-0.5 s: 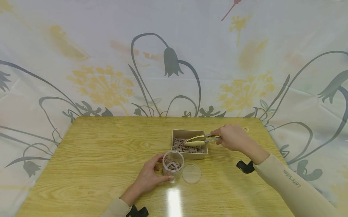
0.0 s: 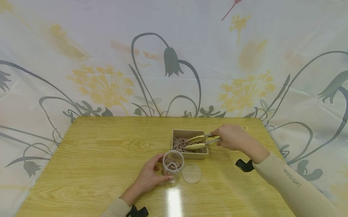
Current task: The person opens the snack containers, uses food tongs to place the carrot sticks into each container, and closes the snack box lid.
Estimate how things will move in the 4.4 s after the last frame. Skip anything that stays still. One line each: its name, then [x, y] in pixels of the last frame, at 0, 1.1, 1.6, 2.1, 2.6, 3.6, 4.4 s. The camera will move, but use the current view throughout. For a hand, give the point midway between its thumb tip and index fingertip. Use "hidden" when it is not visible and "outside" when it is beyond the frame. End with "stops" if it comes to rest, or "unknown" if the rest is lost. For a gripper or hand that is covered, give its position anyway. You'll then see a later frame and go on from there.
yellow-tipped metal food tongs: [208, 140] [211, 135] [211, 133] [212, 133] [213, 132] [214, 133] [206, 146]
small bunch of brownish carrot sticks: hidden [184, 137] [183, 133] [183, 134] [183, 132] [182, 134] [172, 153]
right hand: [215, 140] [218, 136] [219, 135] [220, 135] [223, 134] [223, 135] [215, 146]

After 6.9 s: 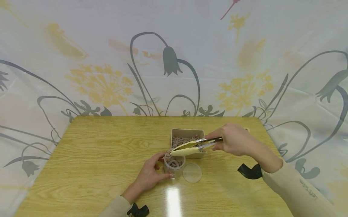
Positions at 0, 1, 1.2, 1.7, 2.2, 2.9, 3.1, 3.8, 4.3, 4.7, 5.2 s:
yellow-tipped metal food tongs: [201, 144] [202, 146] [202, 146] [203, 145] [208, 138] [209, 138] [207, 138] [204, 141] [205, 140] [207, 139] [211, 136]
right hand: [210, 144] [210, 147] [209, 147] [211, 145] [217, 138] [217, 138] [215, 138] [210, 141] [212, 140] [214, 139] [218, 136]

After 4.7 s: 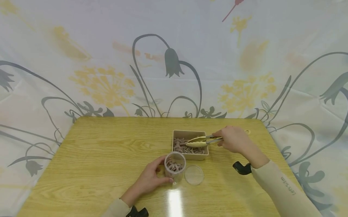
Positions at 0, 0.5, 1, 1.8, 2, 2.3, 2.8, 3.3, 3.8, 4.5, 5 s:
yellow-tipped metal food tongs: [208, 140] [213, 138] [215, 134] [215, 135] [216, 137] [214, 141] [210, 145] [204, 146] [201, 148] [201, 149] [204, 144]
small bunch of brownish carrot sticks: [184, 144] [185, 141] [186, 137] [183, 139] [183, 143] [180, 150] [177, 158] [174, 159] [173, 162] [173, 164] hidden
right hand: [216, 141] [220, 138] [222, 135] [224, 135] [225, 138] [224, 140] [219, 141] [214, 139] [209, 141] [208, 141] [212, 138]

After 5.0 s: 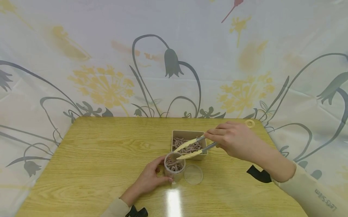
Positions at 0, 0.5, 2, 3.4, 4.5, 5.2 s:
yellow-tipped metal food tongs: [203, 143] [210, 136] [204, 141] [203, 141] [211, 134] [209, 139]
small bunch of brownish carrot sticks: hidden hidden hidden [182, 147] [183, 136] [177, 140]
right hand: [212, 138] [219, 134] [211, 140] [211, 140] [219, 135] [218, 139]

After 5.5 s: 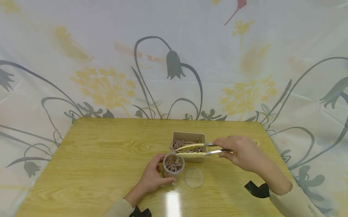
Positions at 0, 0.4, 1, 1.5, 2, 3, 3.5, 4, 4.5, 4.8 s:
yellow-tipped metal food tongs: [208, 149] [205, 154] [205, 154] [208, 151] [210, 146] [210, 145] [207, 143] [206, 143] [204, 141] [203, 141]
small bunch of brownish carrot sticks: [174, 151] [171, 159] [172, 165] hidden hidden hidden hidden hidden hidden hidden
right hand: [217, 150] [214, 154] [214, 155] [216, 152] [218, 148] [218, 146] [212, 144] [211, 144] [209, 142] [208, 142]

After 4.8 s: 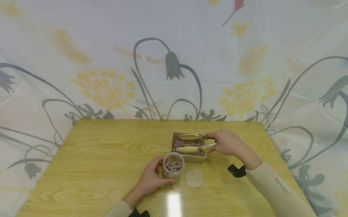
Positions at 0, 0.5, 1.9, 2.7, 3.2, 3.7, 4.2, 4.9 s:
yellow-tipped metal food tongs: [203, 142] [201, 141] [201, 140] [207, 137] [211, 134] [213, 131] [208, 139] [204, 151]
small bunch of brownish carrot sticks: hidden hidden [178, 144] [181, 141] [183, 136] [182, 132] [175, 143] [170, 159]
right hand: [208, 143] [206, 142] [207, 142] [214, 139] [219, 137] [222, 133] [218, 141] [212, 153]

